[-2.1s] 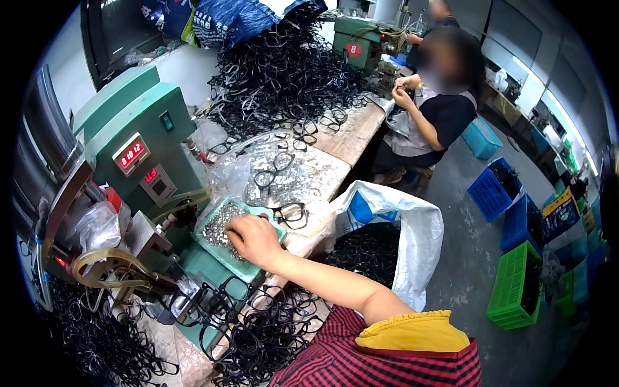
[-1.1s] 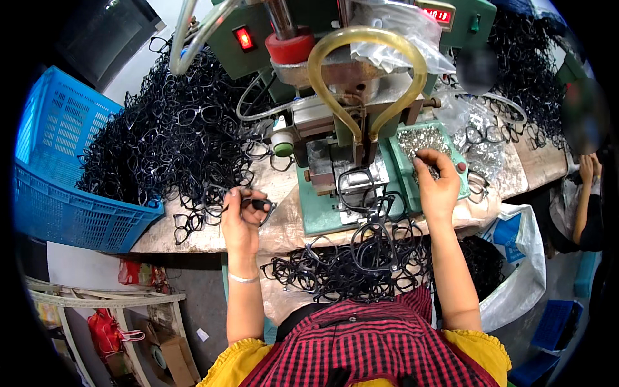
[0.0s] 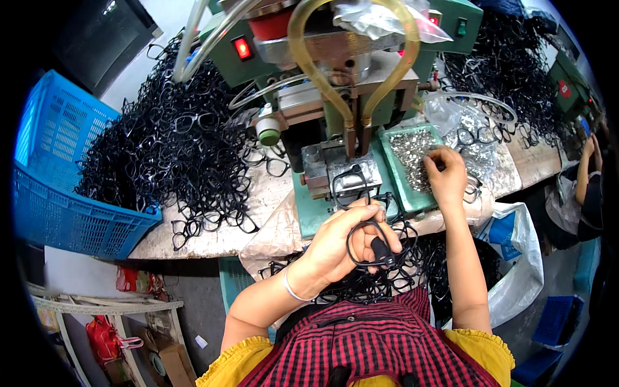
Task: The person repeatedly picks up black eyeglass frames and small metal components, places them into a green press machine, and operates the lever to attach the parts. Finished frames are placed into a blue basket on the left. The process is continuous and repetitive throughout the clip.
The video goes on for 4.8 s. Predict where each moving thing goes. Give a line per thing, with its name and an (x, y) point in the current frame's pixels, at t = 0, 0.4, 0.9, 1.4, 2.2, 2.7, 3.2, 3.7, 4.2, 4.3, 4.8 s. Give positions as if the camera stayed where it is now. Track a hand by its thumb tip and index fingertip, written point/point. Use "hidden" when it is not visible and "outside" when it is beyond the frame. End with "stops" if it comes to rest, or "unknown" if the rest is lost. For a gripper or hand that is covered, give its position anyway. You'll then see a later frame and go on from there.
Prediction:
black eyeglass frame: hidden hidden hidden (238, 162) (350, 230) (362, 219) (360, 221) (360, 221) (360, 221) (360, 221) hidden
black eyeglass frame: hidden hidden hidden hidden hidden hidden hidden (241, 179) (254, 196) (233, 187) (364, 218)
left hand: (370, 202)/(381, 214) (343, 244)/(355, 254) (210, 188)/(212, 176) (239, 158)/(235, 151) (344, 240)/(348, 231) (358, 235)/(371, 221) (197, 200)/(189, 199) (243, 176)/(240, 178) (244, 190)/(245, 185) (229, 194)/(232, 181) (362, 230)/(365, 228)
right hand: (430, 160)/(434, 157) (433, 156)/(435, 146) (414, 155)/(414, 147) (408, 179)/(409, 169) (384, 173)/(386, 149) (422, 164)/(427, 160) (422, 154)/(423, 152) (446, 177)/(447, 169) (371, 164)/(382, 137) (367, 164)/(378, 134) (422, 168)/(425, 156)

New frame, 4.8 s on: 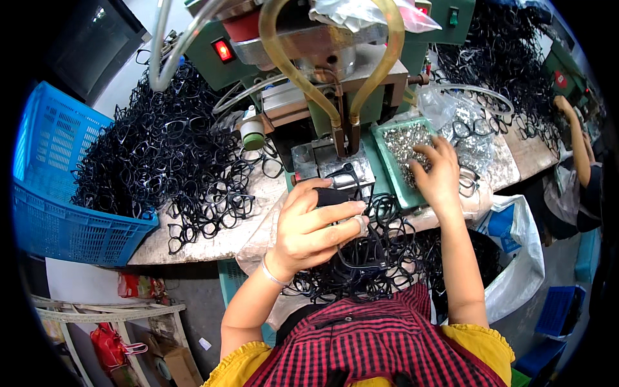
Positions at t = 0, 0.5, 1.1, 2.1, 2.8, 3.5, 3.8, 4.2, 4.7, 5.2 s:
black eyeglass frame: hidden hidden (203, 199) (237, 156) (344, 202) (381, 214) (381, 214) hidden hidden hidden
black eyeglass frame: hidden hidden hidden hidden hidden hidden hidden (254, 180) (220, 154) (350, 218)
left hand: (354, 228)/(356, 226) (341, 247)/(342, 235) (215, 206)/(212, 198) (235, 127)/(238, 160) (392, 255)/(366, 248) (221, 204)/(216, 190) (240, 187)/(238, 177) (244, 168)/(251, 172) (228, 136)/(236, 131) (361, 201)/(370, 214)
right hand: (415, 161)/(417, 148) (418, 145)/(418, 140) (422, 163)/(422, 156) (352, 165)/(362, 130) (415, 155)/(418, 151) (401, 145)/(399, 138) (426, 167)/(425, 162) (377, 159)/(379, 144) (352, 168)/(364, 131) (415, 163)/(417, 154)

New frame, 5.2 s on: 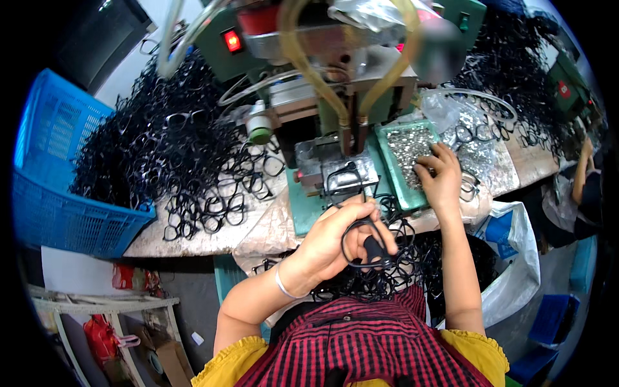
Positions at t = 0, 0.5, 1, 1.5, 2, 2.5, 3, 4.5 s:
black eyeglass frame: (356, 217) (343, 210) hidden hidden hidden hidden hidden hidden
black eyeglass frame: hidden hidden hidden hidden (237, 138) (254, 206) (243, 195) (366, 215)
left hand: (370, 201)/(378, 214) (237, 197)/(234, 192) (228, 142)/(223, 135) (226, 191)/(217, 182) (241, 124)/(263, 119) (242, 186)/(262, 177) (231, 167)/(244, 158) (304, 281)/(292, 274)
right hand: (422, 167)/(425, 159) (421, 151)/(420, 146) (415, 159)/(416, 154) (387, 159)/(389, 144) (361, 159)/(374, 128) (357, 162)/(376, 129) (359, 163)/(373, 129) (453, 136)/(451, 134)

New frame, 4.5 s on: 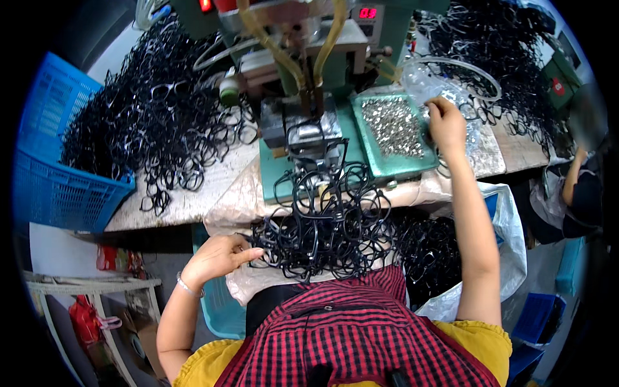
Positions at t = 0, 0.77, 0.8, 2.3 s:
small heap of black eyeglass frames: (324, 235) (412, 258) stops
left hand: (268, 253)/(258, 247) (334, 275)/(333, 270) (311, 246)/(311, 239) (194, 156)/(194, 147)
right hand: (426, 107)/(424, 105) (418, 138)/(417, 131) (426, 144)/(425, 137) (413, 129)/(412, 124)

